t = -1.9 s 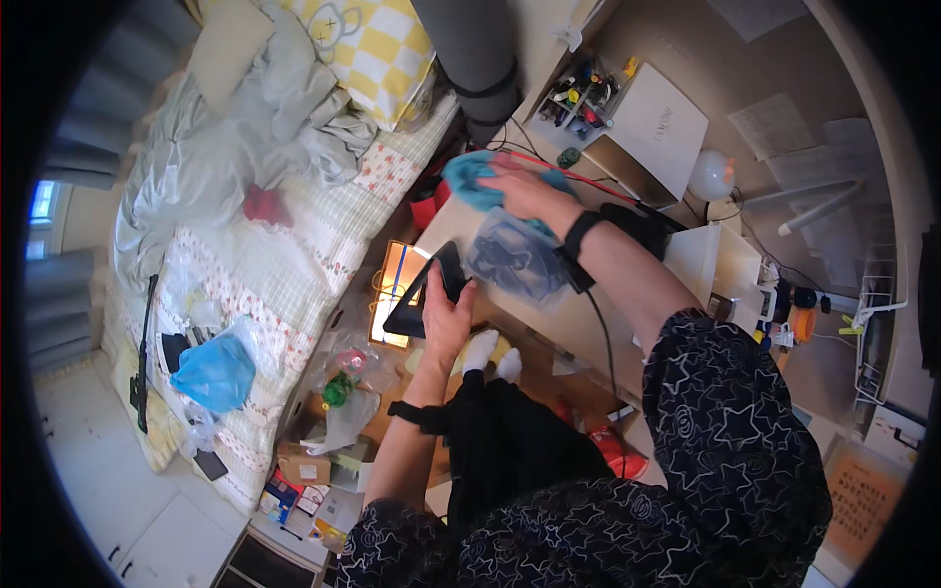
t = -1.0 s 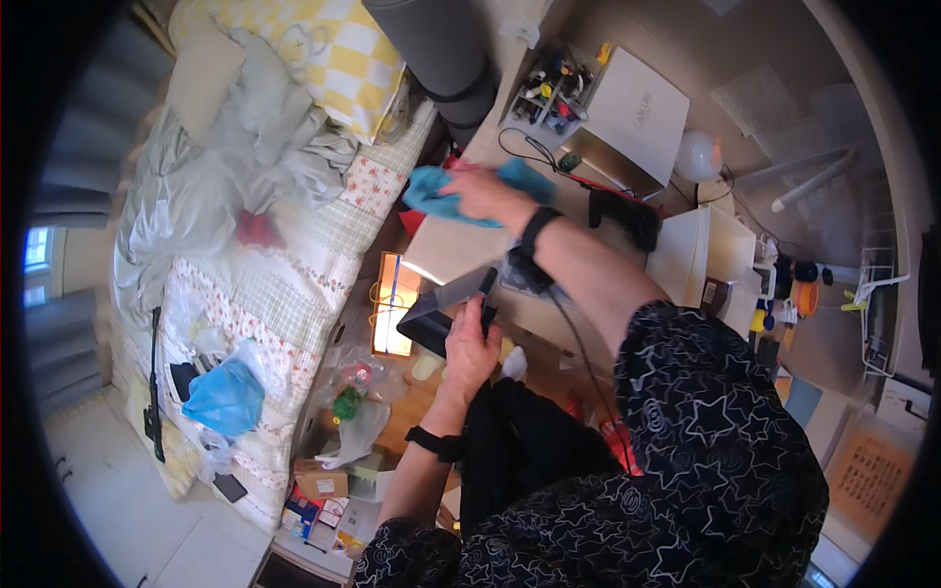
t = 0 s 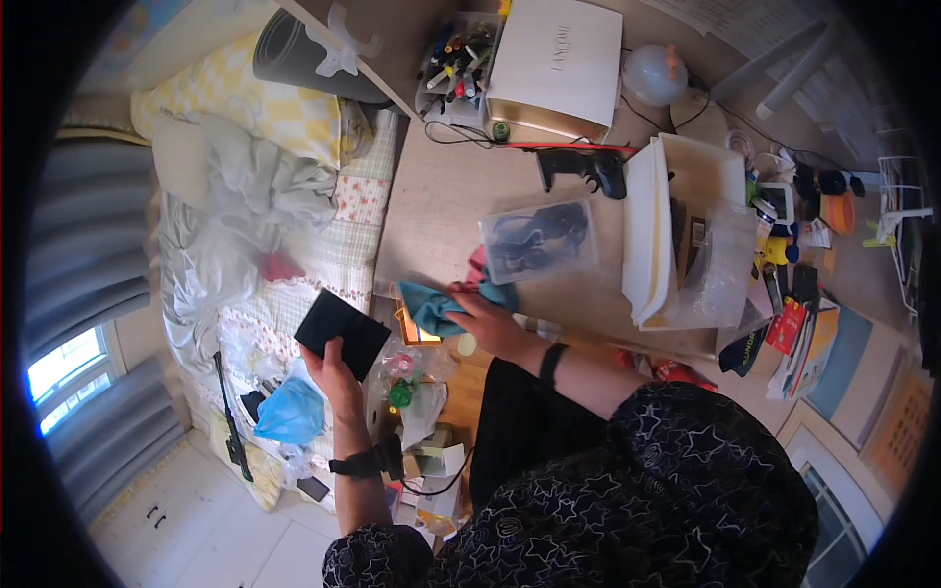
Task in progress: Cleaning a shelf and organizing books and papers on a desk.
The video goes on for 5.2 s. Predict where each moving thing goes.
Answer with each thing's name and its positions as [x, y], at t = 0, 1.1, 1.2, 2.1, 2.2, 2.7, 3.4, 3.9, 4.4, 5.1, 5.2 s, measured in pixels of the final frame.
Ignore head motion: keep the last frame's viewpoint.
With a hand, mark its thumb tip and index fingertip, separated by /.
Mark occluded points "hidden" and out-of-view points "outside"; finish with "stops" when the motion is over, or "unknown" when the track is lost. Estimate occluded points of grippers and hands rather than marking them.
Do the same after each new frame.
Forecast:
teal and pink cleaning cloth: [453, 301] [578, 317] [580, 318] [592, 322] [588, 322] [490, 278] [554, 283] [693, 348] [720, 361] stops
black desk organizer: [343, 334] [446, 191] stops
clear plastic box of cables: [538, 241] [538, 241] [572, 234] [543, 235] [545, 235] [426, 358] [433, 340] [531, 258] [547, 241] stops
left hand: [333, 339]/[319, 323] [545, 261]/[527, 243] [560, 250]/[539, 231] [555, 297]/[545, 224] [551, 295]/[539, 226] [435, 411]/[392, 351] [441, 395]/[405, 327] [503, 302]/[526, 234] [504, 282]/[533, 234] [520, 323]/[550, 279] [516, 322]/[546, 278]
right hand: [465, 324]/[448, 311] [573, 329]/[562, 313] [574, 329]/[562, 313] [577, 327]/[568, 312] [579, 325]/[569, 310] [452, 293]/[436, 277] [482, 283]/[475, 263] [622, 349]/[625, 337] [663, 313]/[671, 290] [733, 328]/[730, 319] [734, 356]/[733, 345]

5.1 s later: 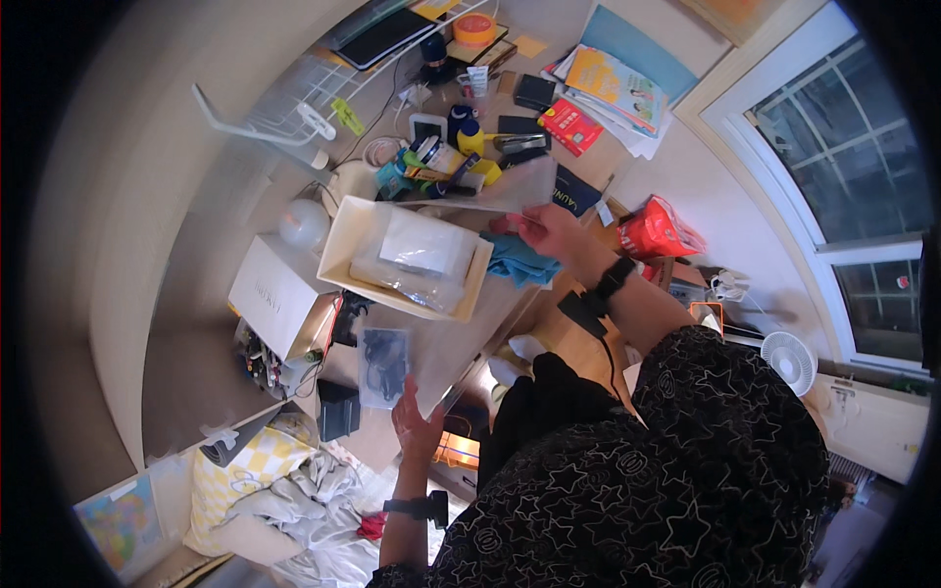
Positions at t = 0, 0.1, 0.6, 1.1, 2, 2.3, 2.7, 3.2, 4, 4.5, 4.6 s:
teal and pink cleaning cloth: [518, 257] [518, 257] [518, 257] [518, 257] [509, 219] [511, 252] stops
clear Good Luck folder with pink flap: [497, 191] [503, 200] [631, 90] [610, 93] stops
left hand: [439, 409]/[408, 378] [439, 410]/[409, 379] [444, 412]/[419, 382] [452, 414]/[423, 388] [468, 414]/[422, 385] [465, 406]/[427, 377] [461, 382]/[434, 346] [452, 391]/[428, 346] [452, 391]/[434, 342] [453, 366]/[433, 324] [457, 363]/[437, 319]
right hand: [528, 209]/[520, 209] [549, 220]/[540, 218] [688, 135]/[681, 130] [607, 268]/[610, 257] [508, 244]/[495, 235] [505, 282]/[492, 272] [594, 340]/[589, 326] [637, 384]/[633, 386] [626, 384]/[623, 385] [612, 395]/[611, 394] [615, 398]/[613, 397]

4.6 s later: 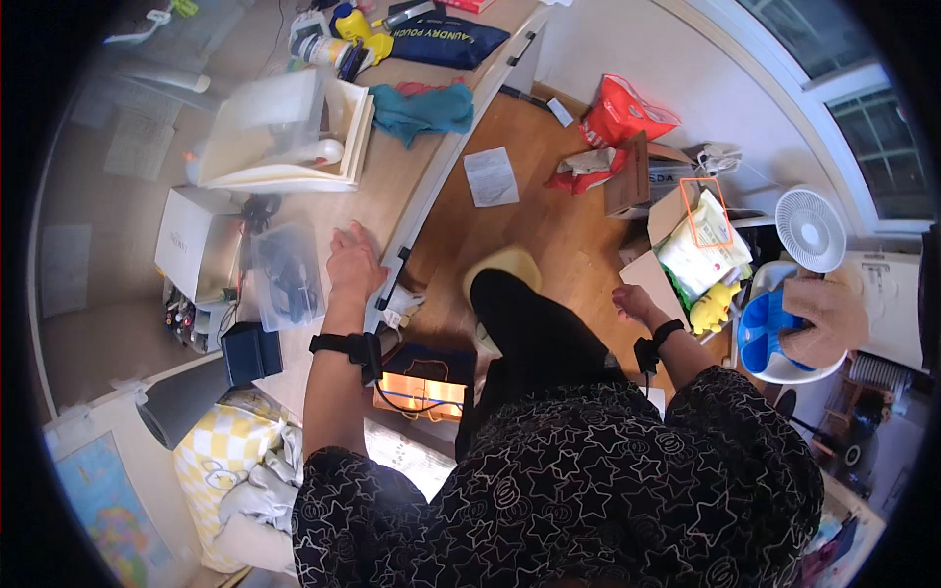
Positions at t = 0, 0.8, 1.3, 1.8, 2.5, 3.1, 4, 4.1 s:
clear Good Luck folder with pink flap: outside outside outside outside outside outside [474, 14] [473, 17]
left hand: [385, 273]/[350, 222] [372, 273]/[339, 222] [365, 283]/[333, 234] [365, 280]/[333, 230] [379, 270]/[348, 225] [464, 201]/[455, 194] [470, 21]/[465, 21] [467, 23]/[461, 22]
right hand: [611, 303]/[608, 302] [617, 343]/[620, 341] [620, 315]/[619, 311] [638, 293]/[645, 299] [636, 322]/[638, 332] [606, 106]/[604, 101] [534, 43]/[528, 50] [536, 41]/[530, 47]

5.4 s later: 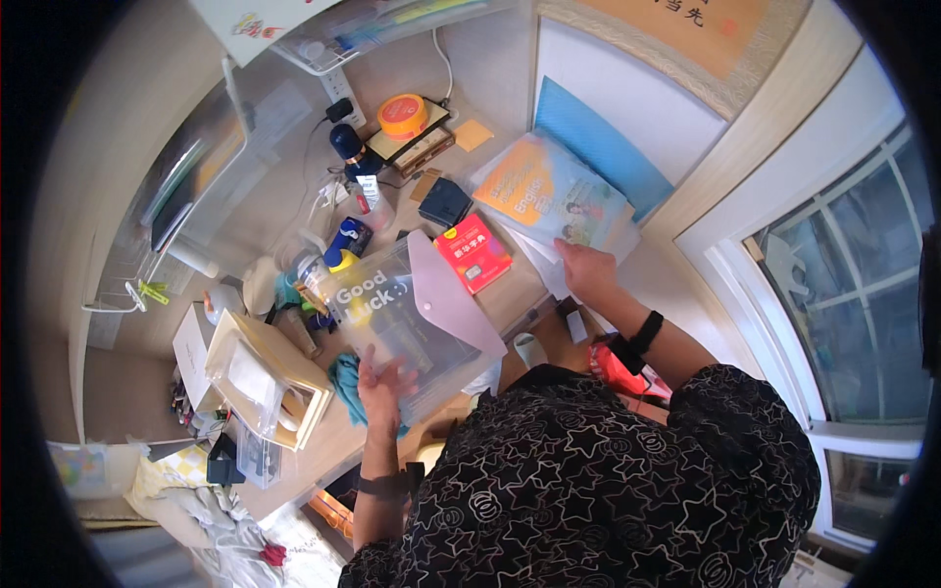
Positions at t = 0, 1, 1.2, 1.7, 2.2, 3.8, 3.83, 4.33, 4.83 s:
clear Good Luck folder with pink flap: [412, 320] [405, 314] [398, 298] [405, 285] stops
clear striped plastic folder: [556, 198] [410, 323] [404, 313] [409, 292] stops
yellow and blue English workbook: [551, 197] [551, 197] [552, 200] [546, 206] [546, 210] [504, 193] [505, 193] [429, 249] [433, 243]
left hand: [392, 365]/[371, 347] [385, 355]/[376, 339] [373, 351]/[354, 337] [483, 298]/[465, 271] [534, 257]/[519, 246] [513, 261]/[493, 236] [513, 260]/[493, 235] [405, 288]/[392, 272] [408, 282]/[392, 267]
right hand: [567, 267]/[555, 241] [553, 254]/[545, 213] [566, 236]/[568, 196] [576, 223]/[594, 179] [581, 225]/[591, 197] [574, 182]/[570, 168] [574, 182]/[570, 168] [599, 223]/[604, 187] [590, 233]/[607, 189]

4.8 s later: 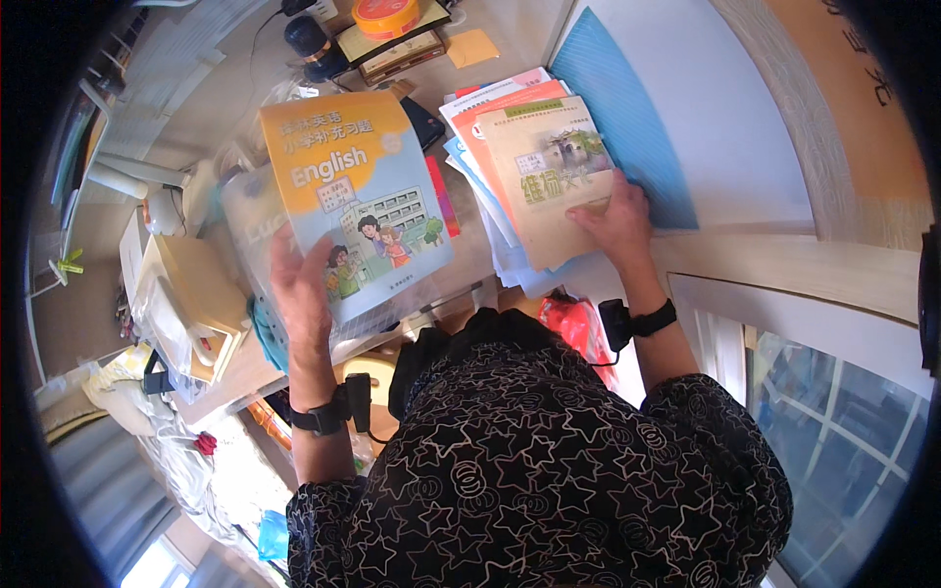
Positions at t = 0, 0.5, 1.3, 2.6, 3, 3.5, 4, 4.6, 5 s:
yellow and blue English workbook: [357, 200] [383, 194] [526, 194] [538, 222] [565, 249] [551, 178] [547, 159] [536, 138] [537, 162]
beige book with house picture: [553, 179] [543, 186] [544, 94] [530, 127] [549, 152] hidden hidden hidden hidden
orange-red workbook: [485, 154] [485, 154] [527, 102] [518, 117] [514, 141] hidden hidden hidden hidden
left hand: [323, 242]/[309, 219] [334, 227]/[321, 198] [501, 239]/[493, 224] [511, 218]/[489, 210] [553, 260]/[526, 240] [544, 207]/[526, 187] [537, 197]/[539, 189] [515, 181]/[518, 165] [517, 214]/[526, 193]
right hand: [575, 216]/[617, 170] [572, 213]/[588, 182] [574, 181]/[595, 149] [577, 194]/[579, 195] [602, 226]/[607, 219] [582, 169]/[580, 145] [575, 163]/[582, 148] [570, 159]/[583, 138] [567, 161]/[577, 146]

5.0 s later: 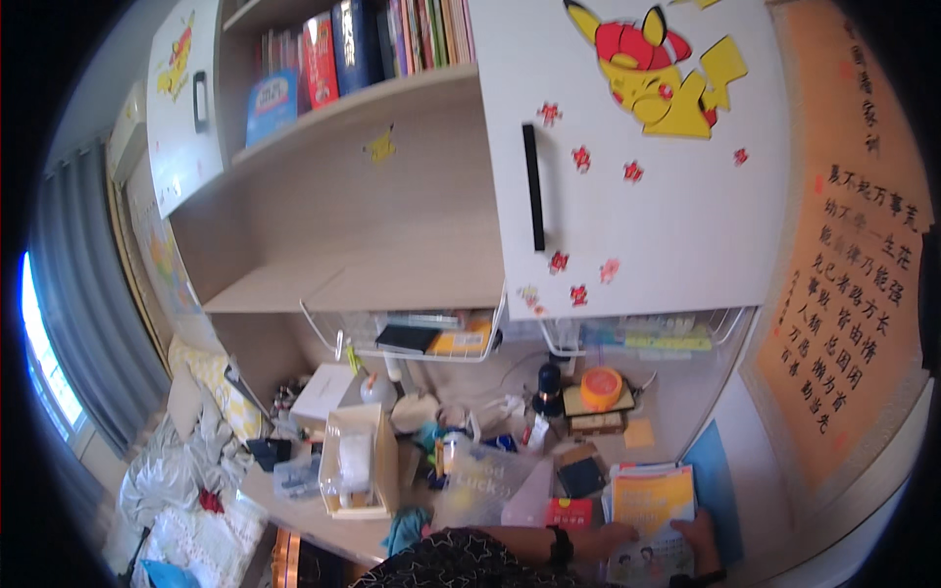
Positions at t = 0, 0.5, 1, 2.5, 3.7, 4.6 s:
yellow and blue English workbook: [651, 522] [639, 534] [603, 549] [566, 548] [589, 535] [577, 520]
small white exercise notebook: hidden hidden hidden hidden [692, 519] [611, 536]
left hand: [625, 553]/[636, 541] [607, 556]/[618, 546] [584, 548]/[595, 535] [543, 551]/[543, 536] [574, 529]/[574, 517] [581, 513]/[578, 510]
right hand: [671, 524]/[682, 514] [665, 533]/[665, 516] [619, 578]/[645, 550] [591, 560]/[600, 550] [707, 520]/[718, 510] [627, 531]/[630, 521]

